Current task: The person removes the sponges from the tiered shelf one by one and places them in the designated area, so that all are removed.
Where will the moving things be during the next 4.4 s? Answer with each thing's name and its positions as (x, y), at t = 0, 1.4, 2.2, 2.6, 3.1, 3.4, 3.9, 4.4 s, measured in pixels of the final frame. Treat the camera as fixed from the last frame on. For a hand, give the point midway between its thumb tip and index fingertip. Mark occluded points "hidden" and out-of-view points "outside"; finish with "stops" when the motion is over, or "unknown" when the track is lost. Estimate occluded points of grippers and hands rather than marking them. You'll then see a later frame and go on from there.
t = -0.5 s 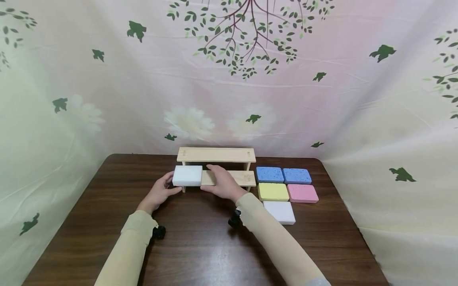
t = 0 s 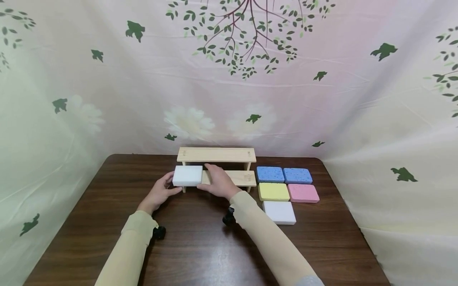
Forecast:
white rectangular sponge: (188, 176) (190, 176) (196, 178) (201, 180) (208, 181) (213, 182) (220, 185) (226, 186)
right hand: (203, 175) (203, 176) (209, 178) (214, 179) (222, 180) (226, 182) (233, 185) (240, 187)

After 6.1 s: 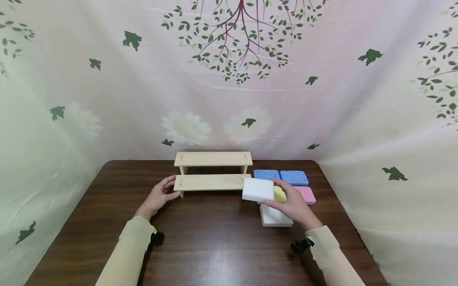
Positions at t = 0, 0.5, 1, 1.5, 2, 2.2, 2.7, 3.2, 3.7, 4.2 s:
white rectangular sponge: (258, 190) (276, 190) (294, 193) (300, 201) (304, 205) (307, 207) (311, 211) (308, 214) stops
right hand: (273, 192) (290, 193) (309, 197) (315, 203) (319, 208) (322, 210) (325, 214) (323, 216) stops

